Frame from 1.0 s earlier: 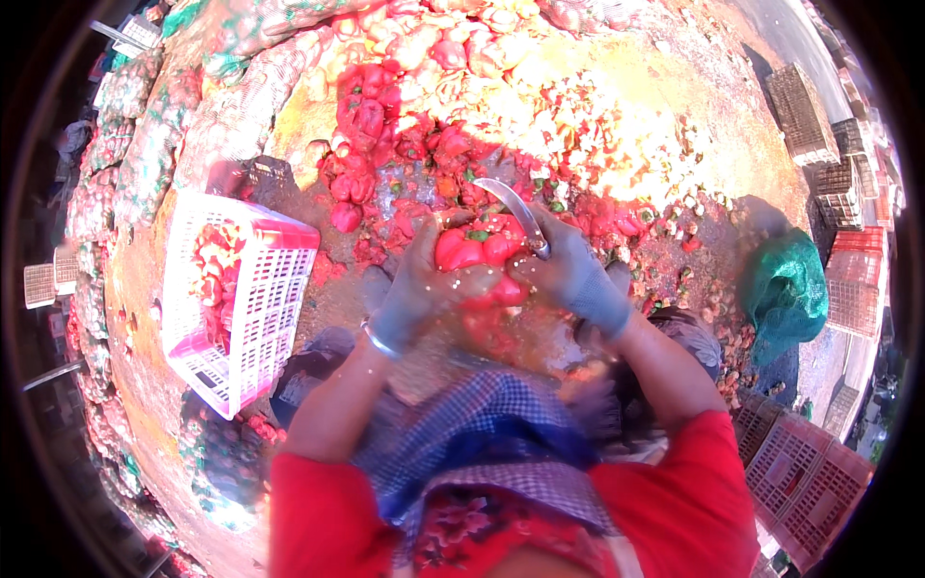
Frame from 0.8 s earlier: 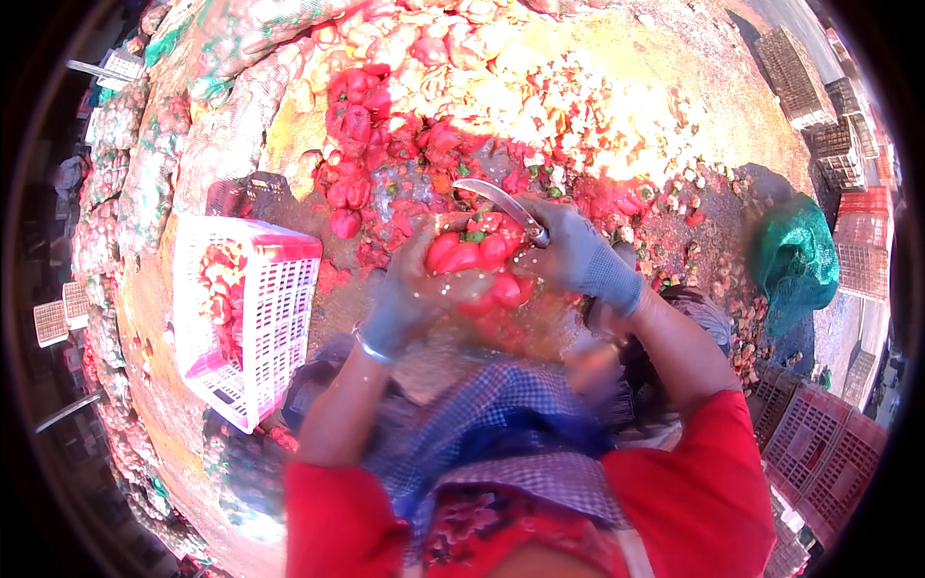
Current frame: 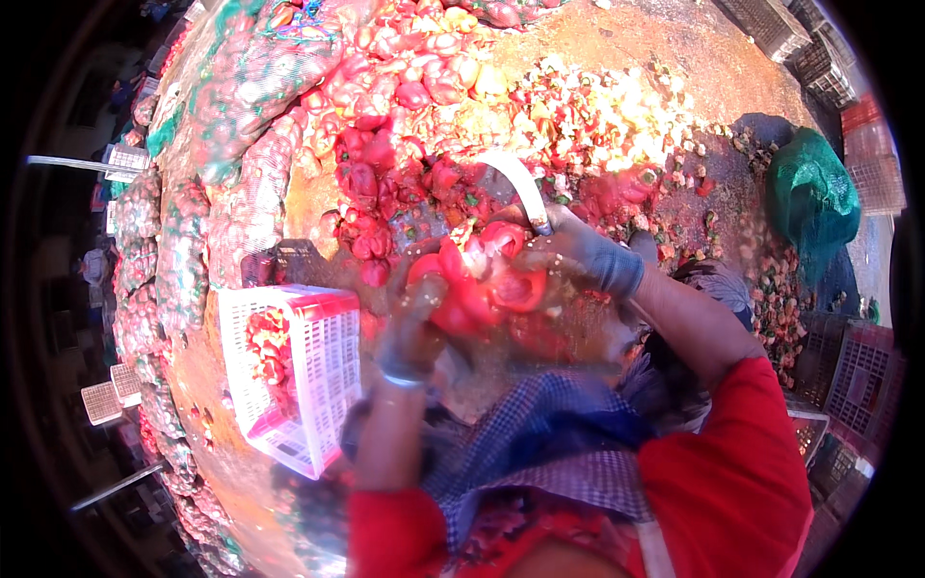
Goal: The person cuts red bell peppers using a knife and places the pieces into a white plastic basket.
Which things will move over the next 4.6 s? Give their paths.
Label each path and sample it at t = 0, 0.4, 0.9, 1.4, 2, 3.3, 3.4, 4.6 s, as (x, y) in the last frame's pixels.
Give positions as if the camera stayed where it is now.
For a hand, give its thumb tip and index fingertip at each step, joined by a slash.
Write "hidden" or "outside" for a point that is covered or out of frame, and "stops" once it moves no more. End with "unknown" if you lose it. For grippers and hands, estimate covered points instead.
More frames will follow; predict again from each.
curved steel knife: (532, 199) (534, 178) (518, 193) (496, 217) (509, 193) (520, 205) (520, 206) (490, 218)
red bell pepper: (477, 275) (464, 247) (459, 251) (454, 250) (476, 254) (503, 264) (503, 265) (482, 257)
left hand: (444, 281)/(440, 242) (445, 261)/(409, 228) (442, 247)/(398, 232) (470, 262)/(399, 240) (481, 258)/(406, 225) (504, 270)/(452, 249) (503, 269)/(451, 250) (491, 279)/(460, 222)
right hand: (512, 261)/(494, 228) (497, 250)/(492, 229) (514, 248)/(499, 250) (481, 280)/(475, 246) (510, 260)/(492, 223) (523, 264)/(522, 265) (521, 263)/(519, 264) (510, 262)/(480, 227)

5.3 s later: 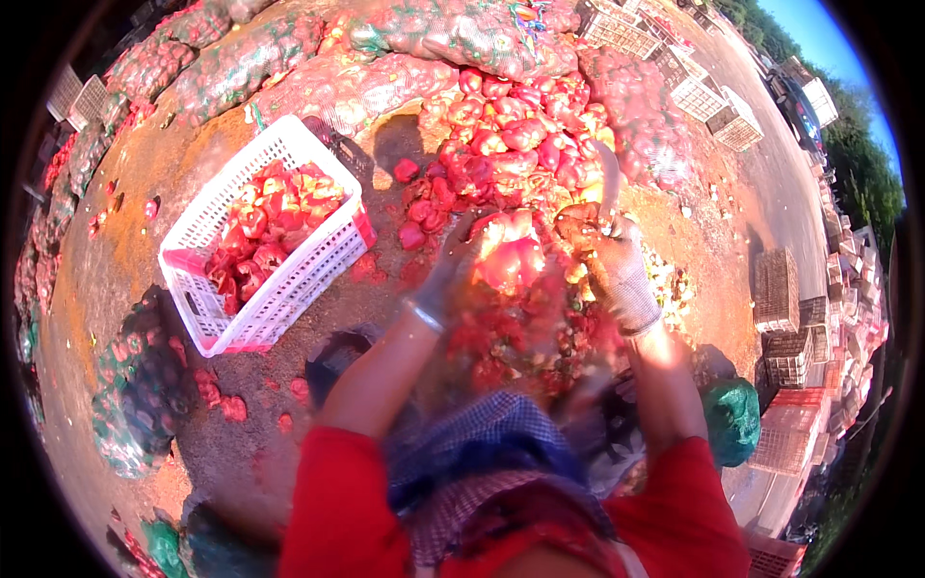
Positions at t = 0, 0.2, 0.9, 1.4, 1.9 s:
curved steel knife: (610, 195) (613, 233) (597, 280) (582, 285) (593, 274)
red bell pepper: (507, 250) (540, 263) (546, 309) (548, 333) (552, 320)
left hand: (491, 231)/(504, 216) (536, 260)/(526, 226) (570, 306)/(554, 267) (563, 310)/(556, 285) (564, 285)/(548, 262)
right hand: (565, 227)/(560, 222) (585, 274)/(578, 250) (585, 317)/(572, 305) (575, 329)/(563, 307) (570, 310)/(571, 292)

